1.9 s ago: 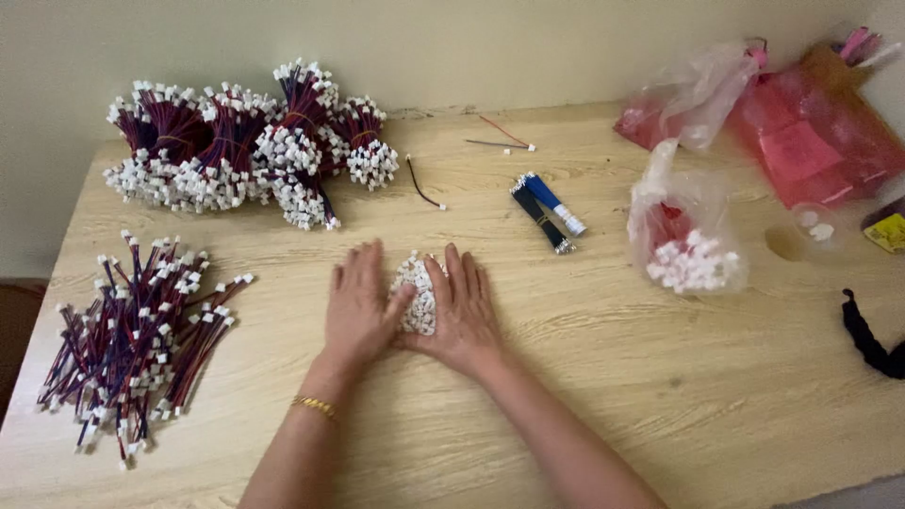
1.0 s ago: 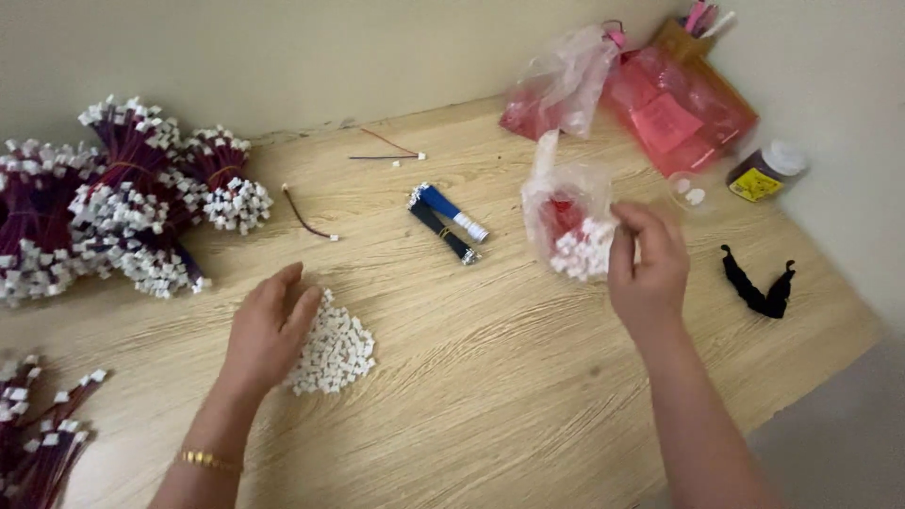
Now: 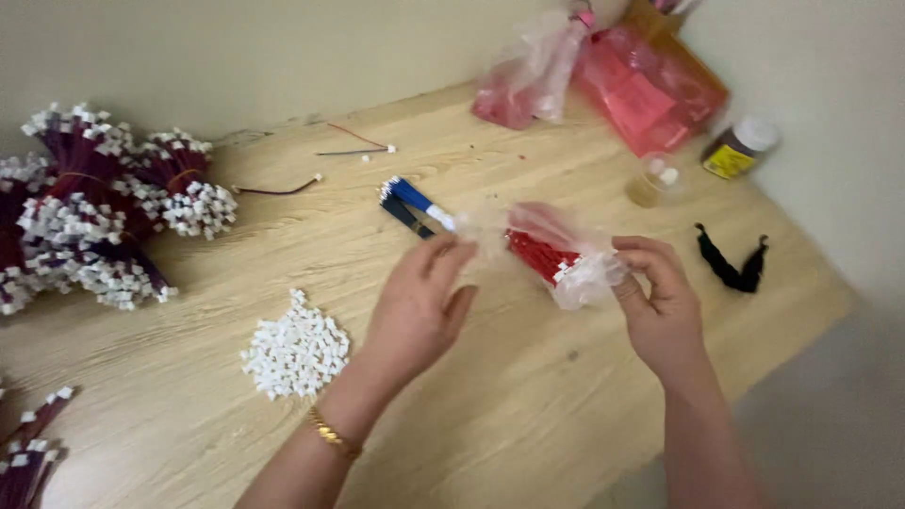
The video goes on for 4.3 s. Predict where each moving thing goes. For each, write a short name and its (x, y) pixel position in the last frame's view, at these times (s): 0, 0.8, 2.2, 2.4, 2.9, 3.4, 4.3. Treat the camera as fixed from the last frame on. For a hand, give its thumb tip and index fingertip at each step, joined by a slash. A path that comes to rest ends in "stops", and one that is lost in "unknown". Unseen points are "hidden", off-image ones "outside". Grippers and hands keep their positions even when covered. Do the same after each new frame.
clear plastic bag with red scraps: (549, 252) (556, 262) (574, 309) (573, 319) stops
bunch of red wires with white connectors: (552, 260) (534, 261) (570, 291) (569, 289) (558, 293) (512, 399) (358, 420)
bunch of red wires with white connectors: hidden hidden hidden hidden hidden (564, 315) (555, 294)
left hand: (471, 290)/(473, 245) (504, 309)/(505, 302) (518, 351)/(515, 351) (543, 370)/(550, 374) (558, 320)/(562, 321) (485, 411)/(497, 427) (358, 449)/(350, 401)
right hand: (612, 269)/(614, 263) (551, 264)/(542, 254) (579, 304)/(566, 272) (570, 280)/(572, 280) (551, 290)/(549, 291) (503, 437)/(494, 413) (531, 335)/(532, 306)

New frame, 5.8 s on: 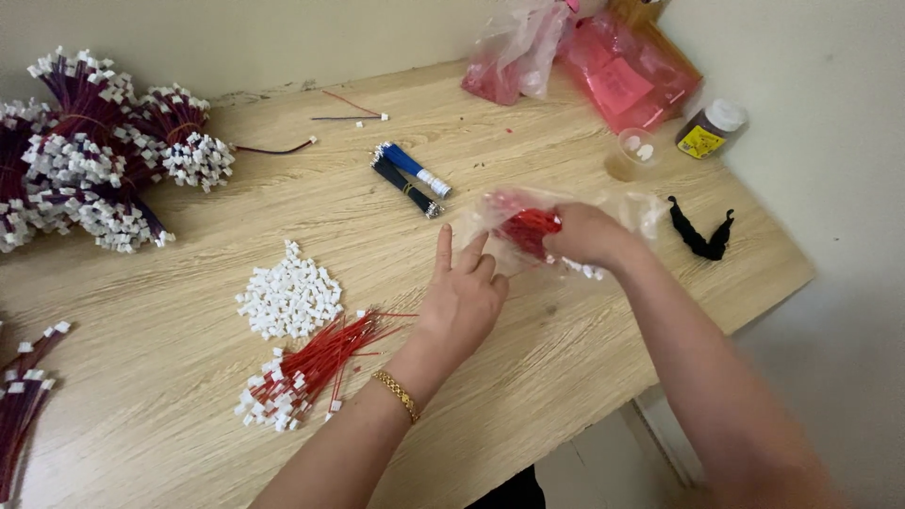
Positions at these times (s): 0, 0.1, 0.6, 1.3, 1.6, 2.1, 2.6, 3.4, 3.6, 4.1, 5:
bunch of red wires with white connectors: (544, 236) (545, 232) (542, 239) (536, 252) (535, 253) (539, 237) (434, 353) (375, 344) (375, 344) (375, 344) hidden
small bunch of red wires with white connectors: hidden hidden hidden hidden hidden hidden (529, 236) (529, 236) (526, 236) (529, 226) (561, 224)
left hand: (493, 294)/(492, 289) (497, 290)/(498, 286) (535, 259)/(531, 256) (543, 252)/(533, 239) (535, 254)/(533, 244) (514, 251)/(507, 216) (447, 232)/(445, 230) (451, 273)/(459, 256) (499, 276)/(493, 272) (547, 263)/(500, 228) (516, 255)/(491, 221)
right hand: (542, 248)/(550, 232) (533, 238)/(540, 220) (531, 228)/(534, 232) (531, 221)/(536, 223) (517, 218)/(530, 232) (530, 211)/(533, 219) (430, 309)/(428, 322) (484, 272)/(482, 236) (546, 236)/(546, 228) (533, 233)/(548, 228) (539, 209)/(557, 222)

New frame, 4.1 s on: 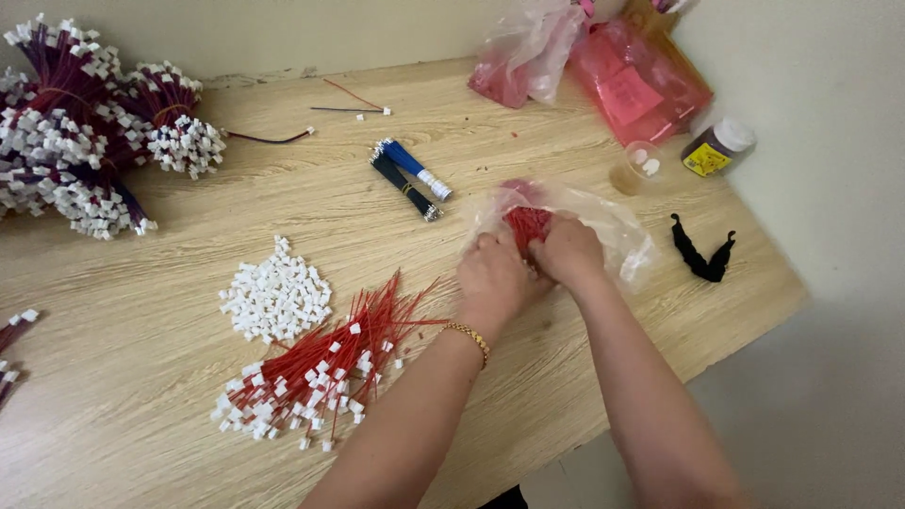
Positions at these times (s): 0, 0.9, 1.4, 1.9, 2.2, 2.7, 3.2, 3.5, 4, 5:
clear plastic bag with red scraps: (554, 223) (567, 226) (543, 224) (571, 231) (571, 231) (571, 231) (549, 192) (555, 115) (531, 136) (531, 136)
small bunch of red wires with white connectors: (529, 233) (562, 234) (563, 218) (545, 227) (496, 277) (397, 291) (188, 362) (174, 390) (262, 344) hidden
left hand: (546, 275)/(499, 235) (515, 265)/(490, 227) (463, 271)/(452, 251) (492, 244)/(492, 234) (478, 249)/(483, 259) (402, 308)/(417, 313) (208, 378)/(238, 371) (189, 409)/(217, 397) (262, 359)/(265, 358) (364, 383)/(318, 351)
right hand: (533, 241)/(548, 237) (541, 218)/(558, 231) (541, 198)/(545, 212) (550, 195)/(527, 196) (509, 244)/(485, 237) (450, 338)/(484, 272) (495, 242)/(512, 209) (517, 148)/(519, 130) (434, 197)/(434, 190) (351, 303)/(326, 294)

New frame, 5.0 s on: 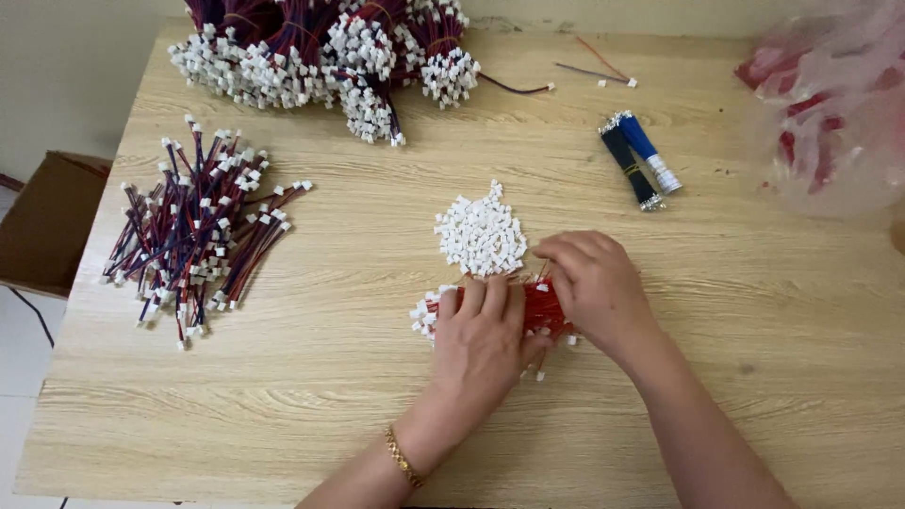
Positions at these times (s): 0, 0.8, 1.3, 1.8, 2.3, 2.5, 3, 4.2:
pile of small white connectors: (481, 235) (481, 235) (492, 240) (471, 222) (408, 203) (380, 207) (369, 222) (363, 218)
bunch of red wires with white connectors: (509, 311) (522, 325) (506, 335) stops
left hand: (544, 345)/(513, 299) (517, 341)/(497, 290) (491, 256)/(505, 231) (536, 269)/(533, 261) (452, 222)/(452, 223) (424, 227)/(423, 224) (517, 244)/(529, 222) (495, 298)/(492, 261)
right hand: (555, 267)/(535, 249) (603, 252)/(584, 241) (642, 270)/(628, 256) (667, 308)/(658, 291) (665, 306)/(656, 289) (664, 302)/(654, 287) (667, 308)/(657, 293) (664, 176)/(684, 169)

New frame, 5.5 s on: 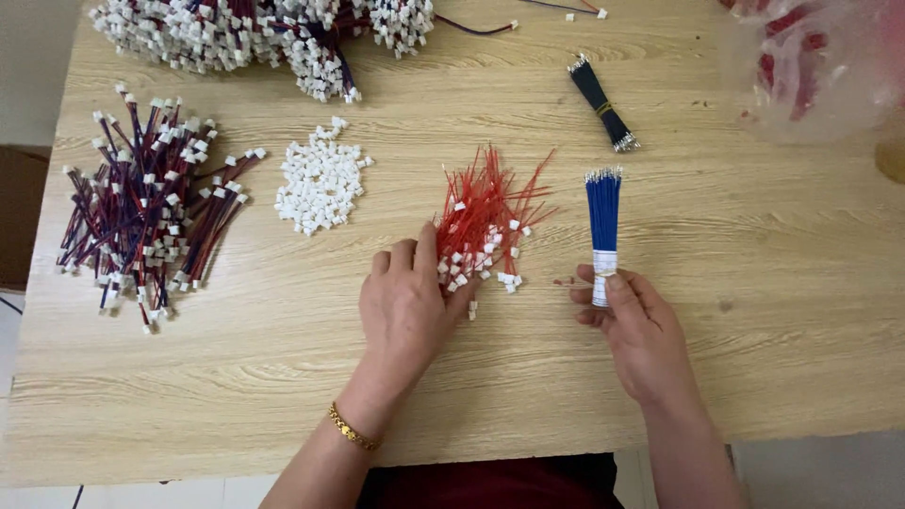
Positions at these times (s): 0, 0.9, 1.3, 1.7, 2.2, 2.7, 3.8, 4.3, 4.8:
bunch of red wires with white connectors: (478, 229) (466, 189) stops
bundle of blue wires: (604, 238) (672, 254) (668, 252) (680, 258) (840, 322) (864, 349) (481, 299) stops
white paper wrapper: (604, 274) (661, 288) (659, 287) (670, 292) (797, 326) (816, 326) (505, 270) (512, 274) (513, 279)
thin yellow rubber band: (604, 273) (662, 288) (659, 287) (670, 291) hidden hidden (506, 277) (514, 281) (522, 283)
left hand: (474, 285)/(428, 228) (596, 392)/(586, 299) (508, 365)/(477, 281) (541, 410)/(514, 304) (737, 324)/(723, 227) (733, 286)/(770, 246) (489, 314)/(492, 274) stops
right hand: (614, 278)/(596, 273) (671, 293)/(654, 295) (671, 293)/(649, 291) (681, 300)/(660, 295) (807, 329)/(791, 316) (807, 329)/(818, 319) (522, 289)/(526, 281) (521, 288)/(524, 289) (531, 303)/(539, 309)

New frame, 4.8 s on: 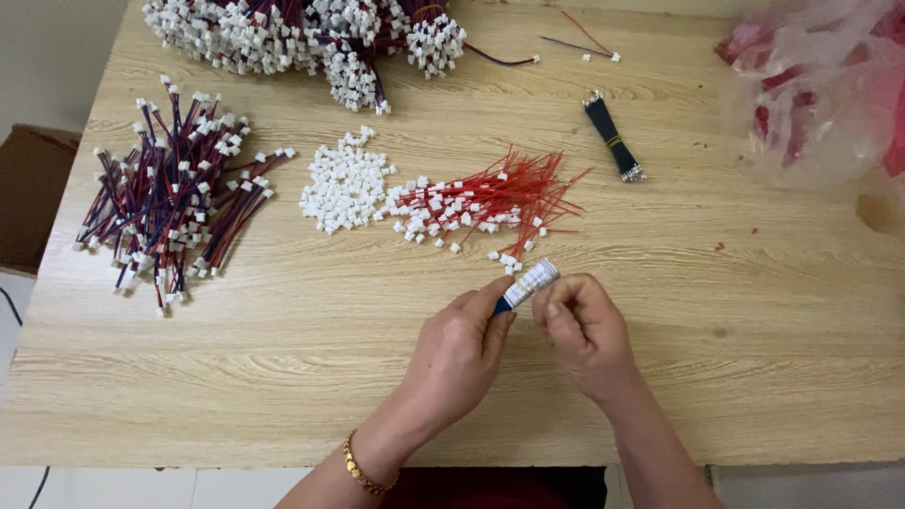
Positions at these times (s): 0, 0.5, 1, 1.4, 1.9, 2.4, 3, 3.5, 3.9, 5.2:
bundle of blue wires: (502, 304) (495, 325) (499, 313) (488, 291) (481, 291) (481, 321) (465, 329) (559, 340) (548, 356) (538, 354)
white paper wrapper: (529, 284) (527, 317) (529, 301) (516, 271) (507, 271) (507, 306) (490, 318) (591, 324) (582, 331) outside
thin yellow rubber band: (540, 287) (565, 294) (556, 290) (528, 305) (679, 303) (812, 254) outside hidden hidden hidden
left hand: (509, 317)/(514, 278) (496, 338)/(516, 317) (504, 325)/(513, 292) (495, 297)/(508, 279) (483, 304)/(492, 272) (485, 333)/(496, 307) (472, 344)/(479, 316) (566, 351)/(563, 291) (547, 354)/(569, 314) (533, 373)/(546, 308)
right hand: (548, 305)/(554, 312) (578, 297)/(572, 300) (563, 296)/(553, 290) (535, 319)/(534, 311) (691, 314)/(683, 303) (816, 263)/(818, 266) outside (592, 324)/(601, 279) (591, 336)/(588, 294) (895, 473)/(891, 488)

